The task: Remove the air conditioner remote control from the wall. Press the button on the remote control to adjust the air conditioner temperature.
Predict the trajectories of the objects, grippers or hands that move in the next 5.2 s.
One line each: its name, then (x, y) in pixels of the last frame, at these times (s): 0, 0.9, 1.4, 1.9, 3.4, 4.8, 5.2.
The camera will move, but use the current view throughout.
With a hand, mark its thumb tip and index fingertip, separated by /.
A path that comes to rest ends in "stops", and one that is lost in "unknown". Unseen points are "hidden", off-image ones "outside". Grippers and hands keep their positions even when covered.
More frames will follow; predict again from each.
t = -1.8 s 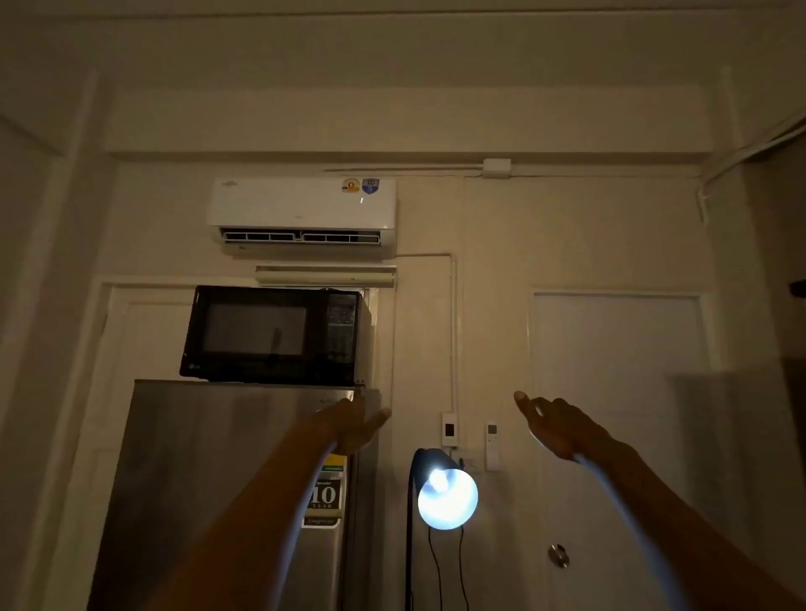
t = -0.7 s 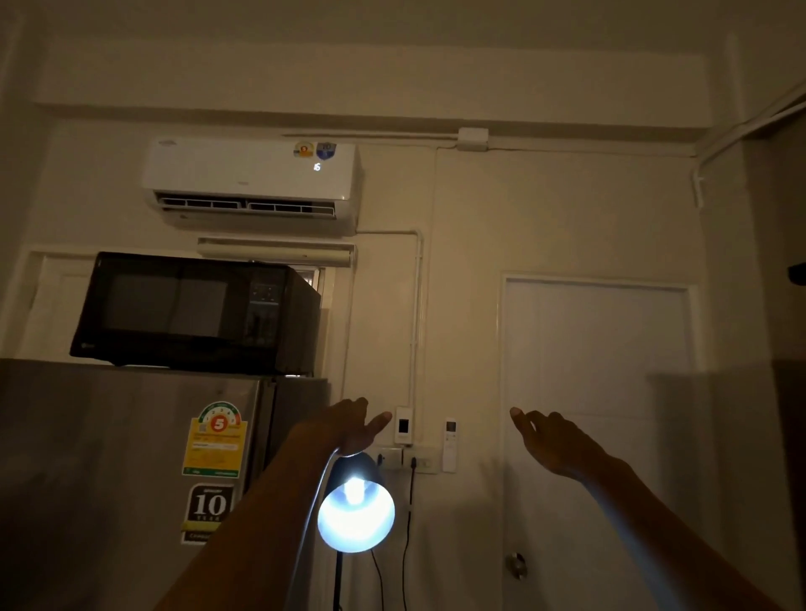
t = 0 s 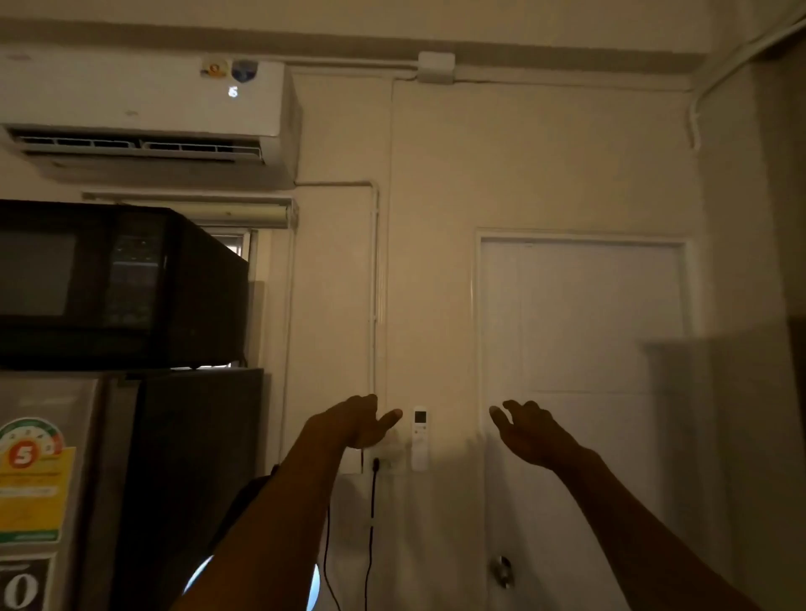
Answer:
white air conditioner remote control: (419, 438) (419, 438) (419, 438) (421, 435) (429, 385) (270, 369) (139, 376)
left hand: (398, 414)/(371, 396) (425, 426)/(403, 418) (410, 426)/(408, 416) (416, 432)/(410, 427) (421, 379)/(417, 372) (258, 360)/(262, 335) (118, 360)/(140, 331)
right hand: (492, 410)/(506, 406) (466, 419)/(472, 414) (442, 428)/(443, 424) (428, 427)/(430, 429) (438, 376)/(439, 377) (292, 342)/(296, 335) (159, 352)/(188, 338)

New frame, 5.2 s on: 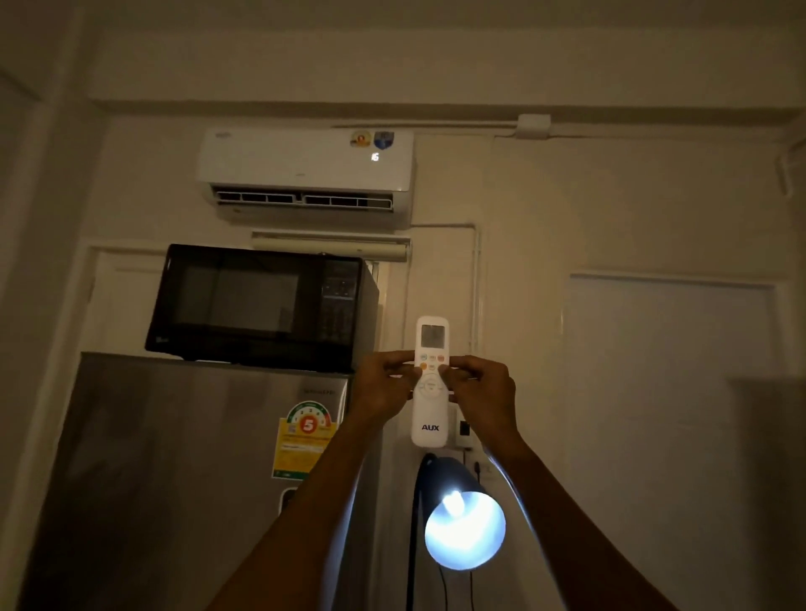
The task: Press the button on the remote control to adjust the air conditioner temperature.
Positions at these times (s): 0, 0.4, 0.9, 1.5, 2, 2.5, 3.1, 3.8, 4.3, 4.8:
white air conditioner remote control: (431, 382) (383, 375) (357, 363) (350, 357) (351, 359) (357, 361) (361, 361) (361, 358) (353, 362) (356, 364)
left hand: (419, 372)/(418, 354) (370, 364)/(372, 347) (342, 351)/(344, 334) (337, 346)/(335, 328) (338, 346)/(337, 329) (343, 347)/(343, 330) (345, 347)/(345, 330) (346, 345)/(347, 327) (340, 347)/(340, 329) (345, 350)/(343, 332)
right hand: (441, 368)/(446, 360) (394, 361)/(401, 356) (366, 348)/(375, 340) (357, 340)/(370, 330) (359, 343)/(373, 334) stops

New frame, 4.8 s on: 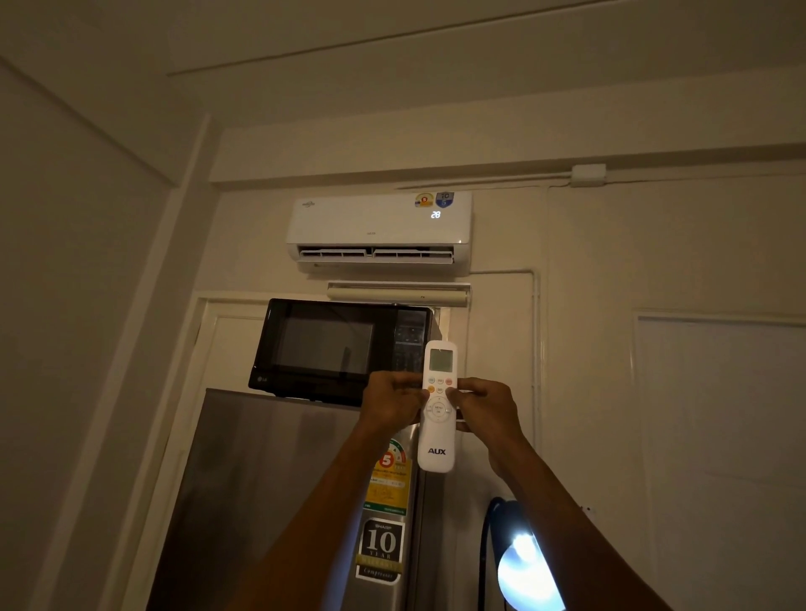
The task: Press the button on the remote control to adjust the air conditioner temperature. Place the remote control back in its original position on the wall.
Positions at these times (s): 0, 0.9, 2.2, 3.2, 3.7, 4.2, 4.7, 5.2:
white air conditioner remote control: (438, 406) (454, 406) (453, 411) (468, 415) (494, 422) (551, 435) (618, 445) (641, 467)
left hand: (428, 394)/(425, 378) (442, 393)/(439, 379) (441, 397)/(439, 383) (457, 402)/(454, 388) (485, 410)/(479, 398) (543, 426)/(536, 414) (611, 439)/(602, 423) (639, 463)/(627, 447)
right hand: (444, 391)/(451, 383) (461, 392)/(466, 384) (461, 398)/(465, 389) (476, 401)/(480, 393) (502, 410)/(504, 402) (562, 424)/(558, 417) (624, 435)/(621, 429) (645, 458)/(642, 453)

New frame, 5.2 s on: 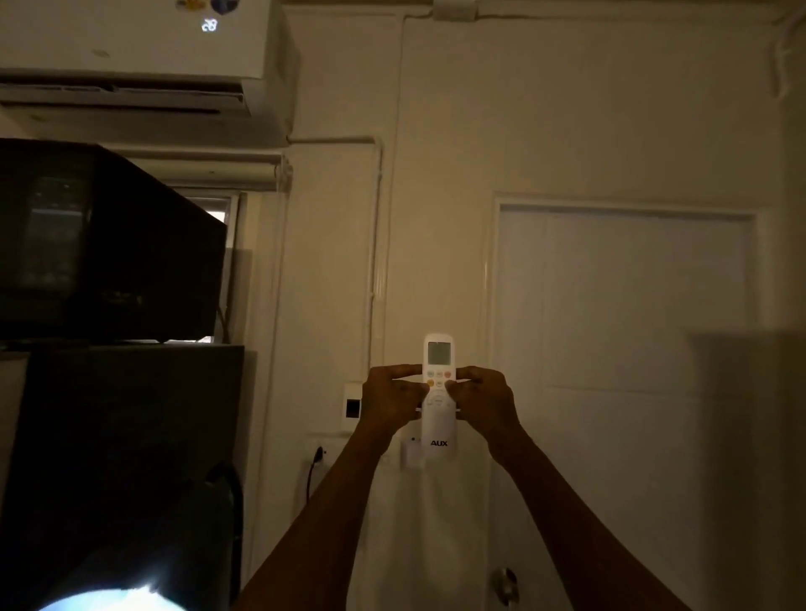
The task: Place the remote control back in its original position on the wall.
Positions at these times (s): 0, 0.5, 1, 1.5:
white air conditioner remote control: (438, 397) (433, 397) (421, 406) (417, 416)
left hand: (433, 392)/(426, 369) (428, 391)/(425, 377) (417, 400)/(414, 391) (410, 402)/(406, 399)
right hand: (445, 383)/(447, 375) (437, 387)/(439, 382) (428, 399)/(427, 395) (421, 406)/(424, 400)

